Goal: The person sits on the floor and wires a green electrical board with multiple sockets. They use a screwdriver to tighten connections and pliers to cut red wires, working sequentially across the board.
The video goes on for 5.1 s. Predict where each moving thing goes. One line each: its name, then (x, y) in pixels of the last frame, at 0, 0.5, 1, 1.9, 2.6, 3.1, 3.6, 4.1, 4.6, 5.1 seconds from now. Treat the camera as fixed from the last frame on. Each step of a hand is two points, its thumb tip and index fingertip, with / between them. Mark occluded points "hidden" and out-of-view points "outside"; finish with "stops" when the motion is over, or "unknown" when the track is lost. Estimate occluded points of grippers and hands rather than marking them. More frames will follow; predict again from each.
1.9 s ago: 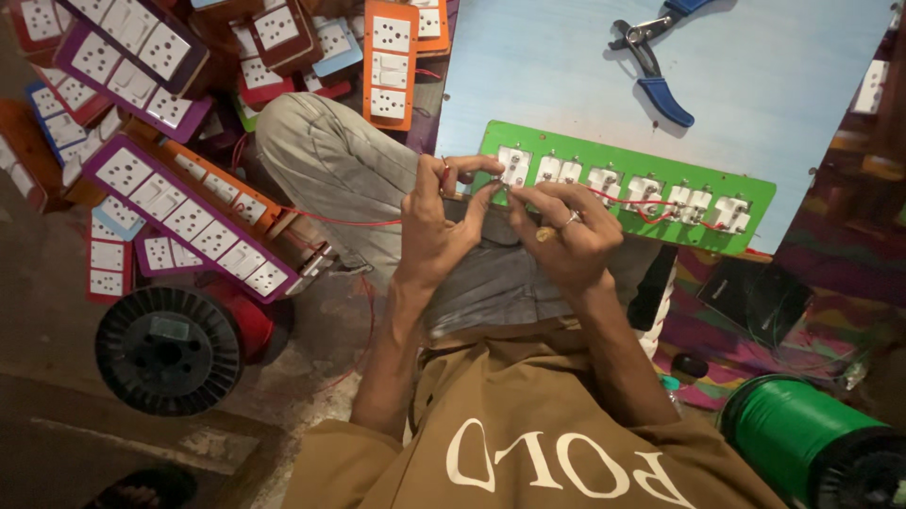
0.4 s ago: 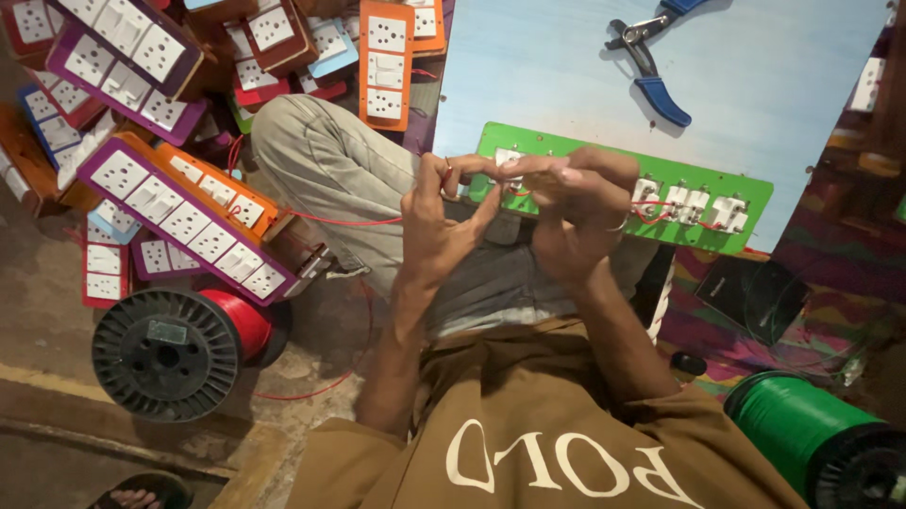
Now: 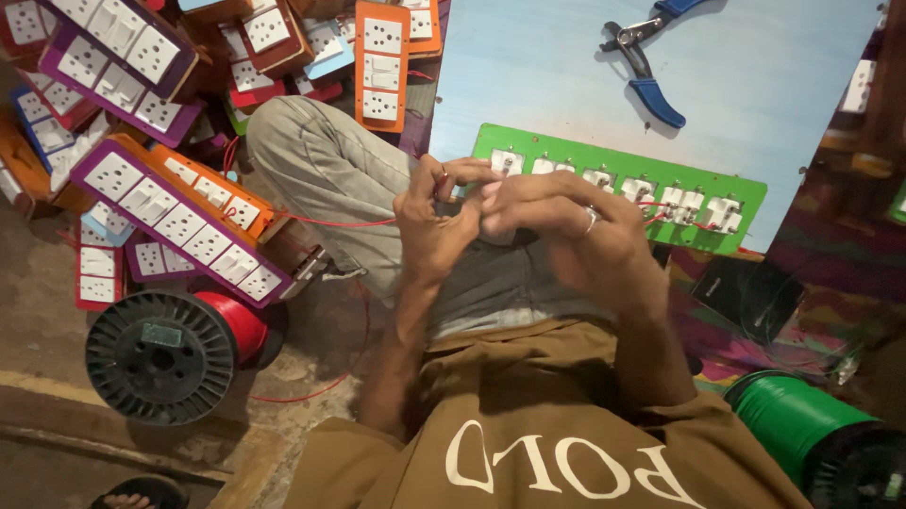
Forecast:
green socket board: (623, 185) (624, 182) (626, 185) (570, 175) stops
yellow-handled screwdriver: (531, 196) (513, 212) (524, 210) (787, 225) (782, 239) (789, 245) (792, 248) (800, 233) (799, 241) (792, 232)
red wire: (368, 223) (369, 222) (376, 225) (384, 224) (486, 241) (492, 243) (502, 257) (511, 249) (512, 234) (507, 233)
left hand: (483, 183)/(459, 177) (480, 189)/(473, 177) (487, 192)/(473, 185) (506, 197)/(497, 191) (707, 221)/(692, 215) (714, 231)/(706, 215) (644, 257)/(695, 219) (678, 232)/(696, 209) (693, 224)/(721, 205) (695, 228)/(721, 207)
right hand: (528, 226)/(512, 232) (499, 217)/(487, 201) (506, 209)/(489, 200) (861, 268)/(853, 217) (766, 246)/(829, 248) (792, 259)/(809, 252) (803, 254)/(811, 255) (826, 241)/(832, 245) (811, 241)/(829, 230) (806, 243)/(828, 221)

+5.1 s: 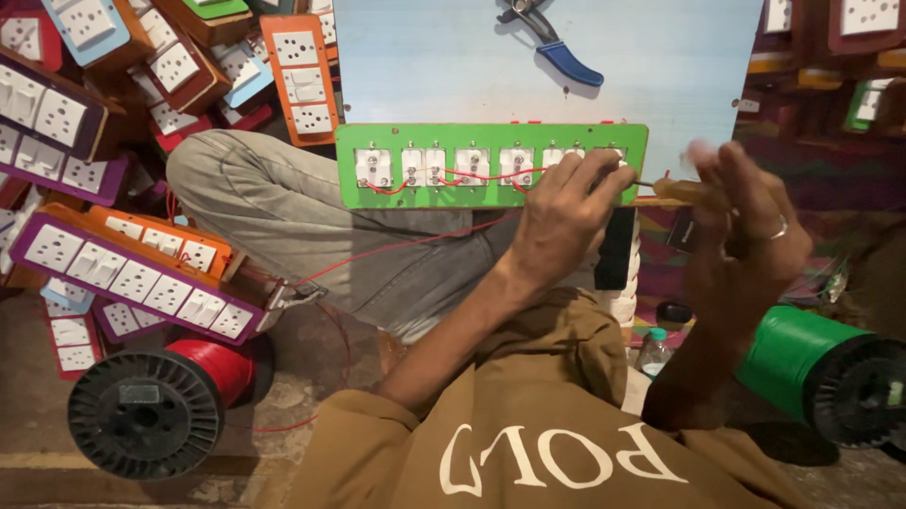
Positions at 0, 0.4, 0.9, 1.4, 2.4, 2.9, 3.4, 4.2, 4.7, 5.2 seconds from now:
yellow-handled screwdriver: (677, 189) (752, 138) (523, 121) (523, 121) (523, 121) (523, 121) (523, 121) (537, 120) (570, 165) (564, 181)
blue-handled wire cutter pliers: (548, 34) (548, 34) (585, 6) (550, 249) (570, 250) (642, 235) (654, 231) (558, 36) stops
red wire: (432, 236) (432, 246) (431, 251) (368, 233) (380, 266) (422, 251) (422, 249) (380, 238) stops
left hand: (612, 196)/(628, 171) (625, 190)/(619, 178) (604, 217)/(611, 189) (501, 207)/(496, 186) (523, 224)/(490, 255) (592, 219)/(582, 194) (630, 241)/(600, 201) (532, 190)/(504, 186) (526, 192)/(506, 174) (528, 190)/(516, 180)
right hand: (708, 193)/(721, 169) (649, 164)/(670, 138) (565, 56)/outside (556, 265)/(530, 248) (546, 272)/(549, 248) (616, 238)/(657, 199) (635, 246)/(658, 218) (548, 115)/(556, 105) (576, 162)/(620, 129) (592, 179)/(592, 173)

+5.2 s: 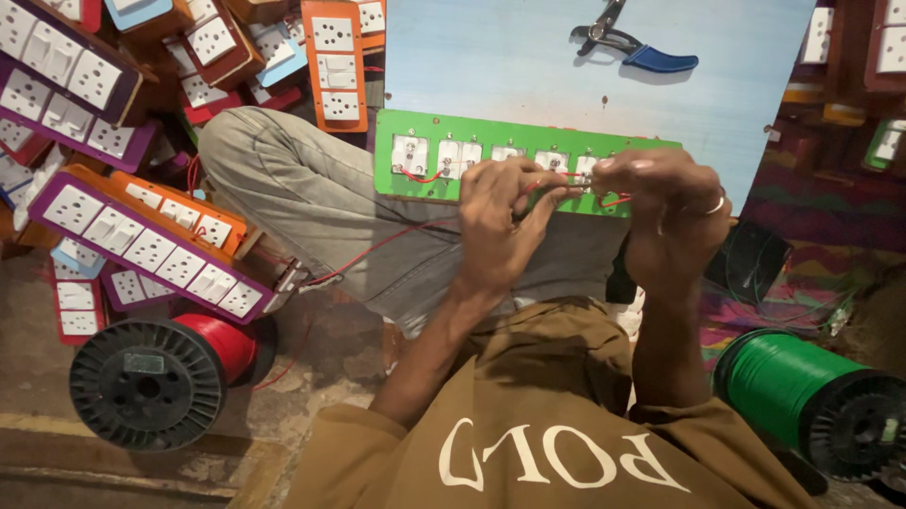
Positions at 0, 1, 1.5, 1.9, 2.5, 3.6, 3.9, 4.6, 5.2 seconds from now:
yellow-handled screwdriver: (616, 181) (609, 209) (607, 220) (607, 217) (609, 215) (692, 186) (630, 187) (609, 207) (591, 212)
red wire: (413, 228) (411, 241) (406, 239) (405, 240) (406, 241) (411, 263) stops
left hand: (568, 189)/(558, 178) (566, 188)/(564, 172) (516, 220)/(530, 192) (528, 204)/(533, 183) (525, 213)/(541, 181) (561, 201)/(562, 180) (566, 193)/(561, 176) (562, 197)/(559, 173) (560, 199)/(561, 172)
right hand: (639, 182)/(641, 175) (721, 207)/(735, 170) (576, 204)/(584, 193) (578, 190)/(584, 182) (577, 183)/(586, 176) (713, 189)/(741, 161) (628, 204)/(654, 178) (591, 208)/(600, 190) (594, 211)/(608, 190)

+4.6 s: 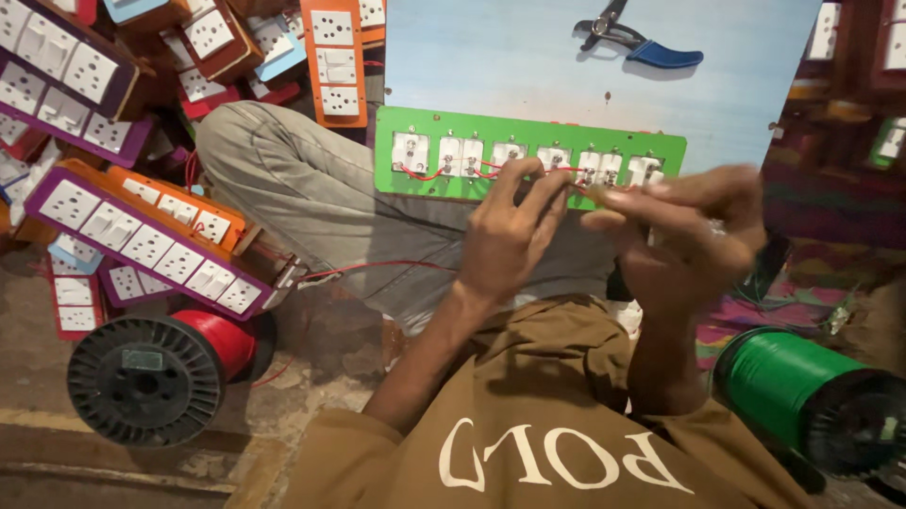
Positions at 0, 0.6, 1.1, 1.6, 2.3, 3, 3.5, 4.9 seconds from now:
green socket board: (529, 160) (529, 160) (529, 160) (522, 167) (526, 166) (526, 166) (526, 166) (545, 144)
yellow-handled screwdriver: (616, 209) (597, 214) (664, 205) (559, 122) stops
blue-handled wire cutter pliers: (626, 35) (626, 35) (626, 35) (631, 22) (521, 229) (552, 264) (604, 242) (662, 62)
red wire: (408, 262) (410, 262) (406, 265) (334, 255) (349, 236) (381, 277) (382, 262) (369, 255)
left hand: (566, 198)/(564, 174) (564, 201)/(566, 174) (563, 199)/(563, 171) (474, 196)/(466, 176) (502, 200)/(487, 190) (519, 268)/(497, 260) (512, 201)/(500, 196) (536, 197)/(509, 169)
right hand: (596, 209)/(606, 192) (599, 213)/(614, 192) (682, 169)/(728, 160) (624, 62)/outside (511, 253)/(503, 239) (540, 270)/(546, 241) (576, 247)/(614, 207) (616, 98)/(683, 18)

